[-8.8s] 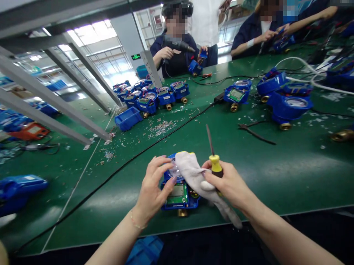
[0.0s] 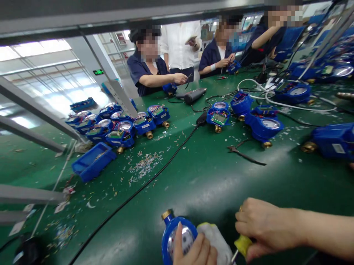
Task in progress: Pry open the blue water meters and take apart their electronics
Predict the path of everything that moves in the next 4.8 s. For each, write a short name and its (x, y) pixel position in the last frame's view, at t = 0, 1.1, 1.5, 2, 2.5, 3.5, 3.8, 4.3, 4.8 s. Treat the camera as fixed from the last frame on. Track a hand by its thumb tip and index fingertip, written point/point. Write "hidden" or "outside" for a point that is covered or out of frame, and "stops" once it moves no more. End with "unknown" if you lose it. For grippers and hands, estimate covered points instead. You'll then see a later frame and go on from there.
blue water meter with exposed display board: (180, 249) outside outside outside outside (183, 262) (179, 260) (181, 261) (187, 257)
yellow and black screwdriver: (240, 248) (243, 264) (211, 221) (211, 221) (236, 263) (222, 244) (222, 239) (221, 233) (226, 230)
white work glove with yellow cuff: (216, 243) (216, 243) outside outside (213, 261) stops
left hand: (209, 247)/(212, 250) outside/(185, 248) outside/(186, 245) outside/(197, 258) outside/(197, 263) outside/(202, 241) outside/(200, 241) outside/(201, 239) outside/(206, 239)
right hand: (243, 264)/(245, 235) outside (215, 248)/(214, 244) (218, 235)/(209, 219) outside (229, 245)/(234, 235) (227, 239)/(229, 234) (227, 234)/(225, 230) (233, 236)/(229, 226)

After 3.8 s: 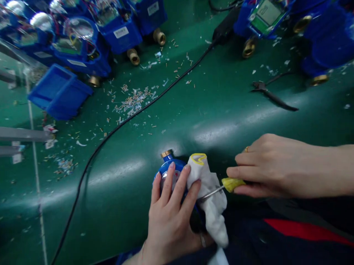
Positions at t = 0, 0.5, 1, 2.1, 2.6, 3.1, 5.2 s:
blue water meter with exposed display board: (177, 194) (178, 195) (185, 194) (177, 202) (179, 201) (178, 200) hidden
yellow and black screwdriver: (227, 185) (227, 180) (227, 173) (241, 212) (243, 226) (225, 203) (286, 166)
white work glove with yellow cuff: (209, 196) (209, 196) (209, 196) (209, 196) (209, 196) (209, 196) (293, 222)
left hand: (211, 224)/(200, 183) (209, 222)/(201, 181) (219, 220)/(207, 182) (211, 224)/(203, 187) (209, 222)/(204, 186) (213, 227)/(203, 190) unknown
right hand: (234, 186)/(236, 181) (237, 184)/(230, 176) (241, 185)/(236, 173) (282, 243)/(293, 257) outside (250, 230)/(261, 226) (272, 193)/(272, 185)

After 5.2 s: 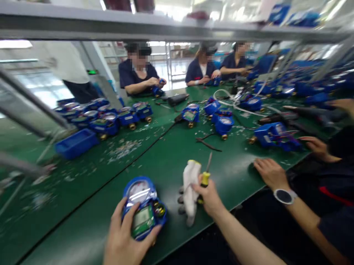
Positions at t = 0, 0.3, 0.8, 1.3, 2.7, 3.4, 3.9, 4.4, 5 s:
blue water meter with exposed display board: hidden (138, 212) (138, 213) (137, 214) (144, 200) (143, 198) (150, 196) (149, 197) (156, 192)
yellow and black screwdriver: (206, 177) (207, 182) (204, 184) (202, 186) (195, 183) (191, 181) (200, 174) stops
dark cutting pliers: (206, 142) (206, 142) (206, 142) (206, 142) (206, 142) (206, 142) (203, 147) (213, 146) (188, 200)
right hand: (190, 187)/(199, 189) (197, 188)/(205, 187) (195, 190)/(202, 191) (194, 191)/(201, 190) (192, 190)/(194, 186) (193, 189)/(191, 177) (202, 159)/(202, 148) (214, 157)/(212, 150) (198, 190)/(182, 184)

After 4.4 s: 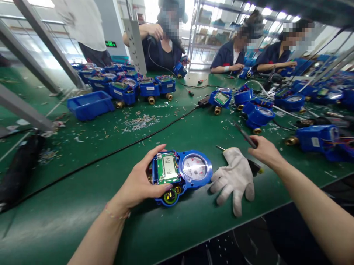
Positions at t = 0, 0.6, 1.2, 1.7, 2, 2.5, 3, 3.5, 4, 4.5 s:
blue water meter with exposed display board: (180, 174) (191, 171) (186, 171) (185, 170) (184, 172) (184, 170) (184, 170) (190, 170) (187, 170) (199, 165)
dark cutting pliers: (246, 137) (226, 188) (215, 180) (210, 176) (207, 176) (206, 176) (239, 156) (225, 186) (218, 181) (309, 177)
left hand: (174, 186)/(166, 145) (181, 184)/(181, 142) (178, 184)/(176, 143) (178, 186)/(175, 145) (177, 185)/(175, 146) (175, 184)/(173, 145) (175, 183)/(172, 147) (183, 184)/(178, 148) (182, 182)/(177, 148) (199, 169)/(181, 148)
right hand: (249, 149)/(247, 140) (248, 180)/(229, 168) (234, 168)/(211, 160) (213, 170)/(212, 164) (213, 172)/(220, 166) (213, 172)/(219, 168) (256, 156)/(234, 147) (257, 180)/(229, 167) (232, 173)/(226, 169) (302, 190)/(297, 179)

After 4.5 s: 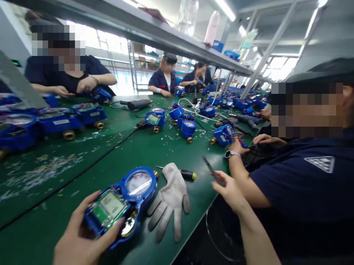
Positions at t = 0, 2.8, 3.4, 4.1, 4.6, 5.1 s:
blue water meter with exposed display board: (123, 206) hidden hidden (111, 180) stops
dark cutting pliers: (213, 172) hidden hidden (191, 166) (189, 161) (192, 160)
blue water meter with loose display board and wires: (155, 119) (155, 119) (154, 124) (167, 154) (168, 154) (171, 154)

